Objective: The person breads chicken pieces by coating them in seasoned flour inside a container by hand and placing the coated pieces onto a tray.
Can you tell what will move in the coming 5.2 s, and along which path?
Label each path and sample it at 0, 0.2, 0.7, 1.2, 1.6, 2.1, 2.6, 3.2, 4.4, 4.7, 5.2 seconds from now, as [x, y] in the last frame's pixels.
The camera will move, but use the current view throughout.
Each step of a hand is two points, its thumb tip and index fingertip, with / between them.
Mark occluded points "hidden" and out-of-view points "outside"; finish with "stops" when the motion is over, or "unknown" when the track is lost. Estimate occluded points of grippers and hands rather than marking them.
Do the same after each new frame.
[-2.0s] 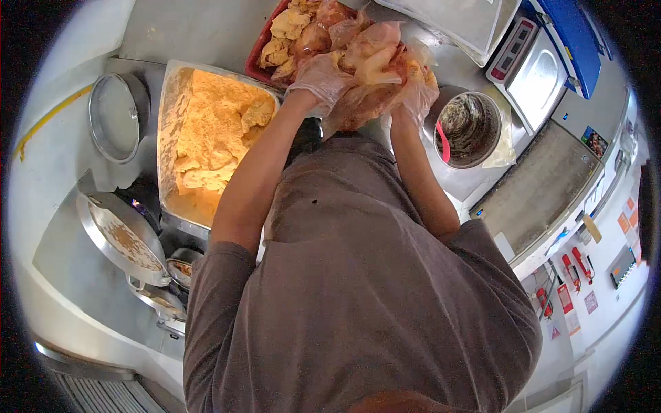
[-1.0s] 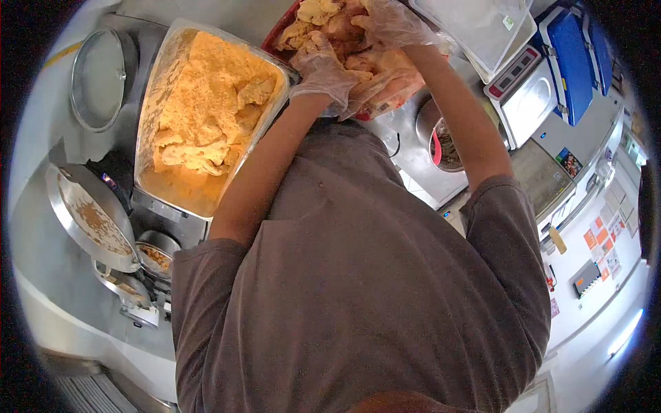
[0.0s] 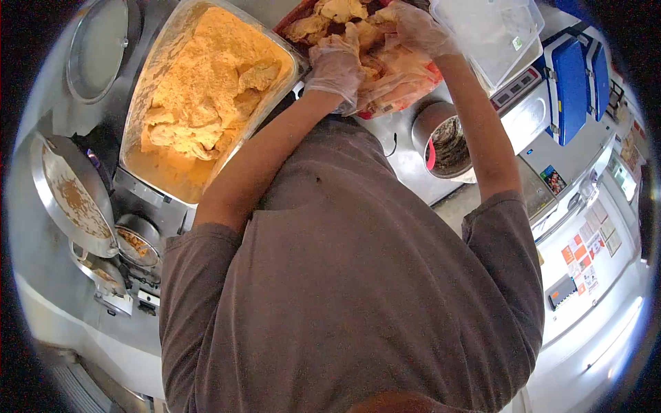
plastic bag of raw chicken: [401, 78] [399, 81] [390, 95] [261, 219] stops
handful of floured chicken pieces: hidden hidden hidden hidden hidden hidden [347, 15] [306, 34] [187, 114] [189, 140] [189, 140]
left hand: [357, 64]/[348, 38] [356, 70]/[358, 47] [361, 73]/[367, 48] [367, 86]/[353, 58] [214, 156]/[202, 139] [164, 212]/[157, 202] [165, 200]/[158, 189] [177, 192]/[166, 183] [181, 151]/[177, 140] [169, 169]/[166, 158] [175, 179]/[175, 170]
right hand: [390, 28]/[385, 11] [388, 21]/[384, 12] [372, 10]/[373, 1] [350, 17]/[348, 5] [259, 75]/[252, 66] [236, 93]/[232, 76] [354, 6]/outside [303, 23]/[298, 19] [203, 86]/[206, 59] [223, 61]/[212, 47] [234, 65]/[227, 58]

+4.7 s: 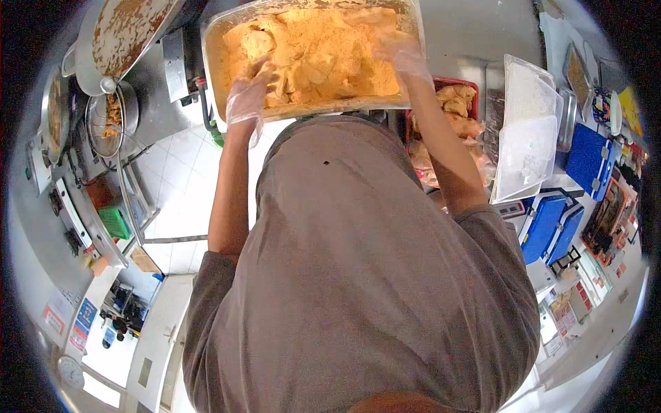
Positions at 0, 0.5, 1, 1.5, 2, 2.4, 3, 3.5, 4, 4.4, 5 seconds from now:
breaded chicken piece: hidden hidden [341, 82] [341, 82] [341, 82] [341, 82] [330, 79] [407, 63] [444, 93] [462, 100] hidden
left hand: [270, 67]/[270, 58] [256, 81]/[257, 75] [263, 79]/[265, 74] [267, 79]/[268, 72] [263, 82]/[265, 75] [259, 83]/[262, 79] [262, 83]/[262, 76] [264, 81]/[266, 75] [274, 74]/[273, 69] [276, 72]/[275, 69] [270, 77]/[271, 72]
right hand: [380, 49]/[378, 34] [363, 57]/[361, 48] [383, 54]/[396, 59] [398, 70]/[396, 64] [371, 61]/[374, 54] [391, 59]/[395, 58] [340, 79]/[336, 68] [418, 67]/[419, 60] [445, 96]/[449, 89] [430, 97]/[429, 89] [437, 97]/[434, 88]

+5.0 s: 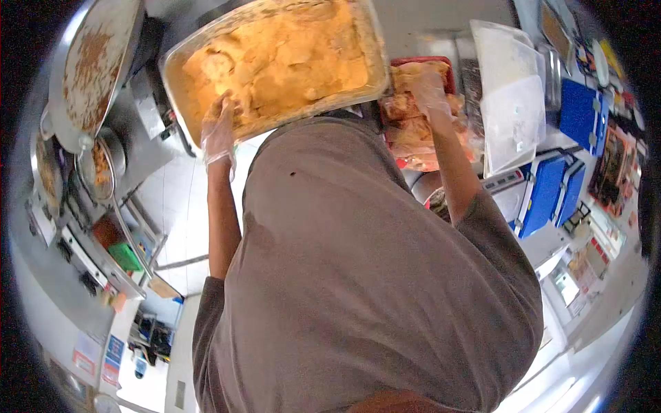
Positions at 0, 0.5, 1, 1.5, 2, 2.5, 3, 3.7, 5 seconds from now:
breaded chicken piece: hidden hidden [246, 71] [254, 61] [262, 61] [319, 51] [389, 63] [415, 71] [408, 72]
left hand: [230, 101]/[231, 94] [242, 109]/[239, 100] [213, 114]/[212, 115] [255, 68]/[253, 58] [254, 79]/[255, 69] [278, 81]/[272, 59] [244, 100]/[237, 85] [238, 104]/[233, 92] [234, 108]/[227, 99]
right hand: [405, 80]/[401, 71] [374, 59]/[372, 41] [349, 70]/[339, 53] [358, 84]/[343, 73] [303, 69]/[304, 59] [326, 60]/[326, 51] [393, 58]/[393, 51] [417, 68]/[416, 61] [409, 73]/[411, 62]

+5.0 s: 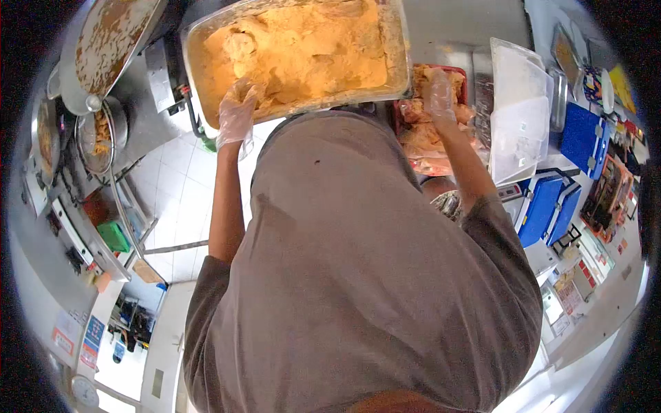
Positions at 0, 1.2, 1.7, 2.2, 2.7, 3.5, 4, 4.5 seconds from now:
breaded chicken piece: hidden [300, 62] [359, 52] [416, 64] [444, 87] [427, 82] [427, 82] hidden
left hand: [254, 89]/[247, 79] [282, 62]/[286, 66] [271, 71]/[275, 72] [260, 90]/[254, 84] [255, 90]/[251, 87] [239, 90]/[232, 86] [247, 56]/[239, 65] [248, 59]/[247, 54]
right hand: [427, 80]/[429, 69] [332, 71]/[332, 58] [369, 46]/[366, 37] [422, 60]/[426, 43] [452, 94]/[453, 90] [439, 76]/[440, 71] [441, 64]/[445, 60] [426, 68]/[431, 57]

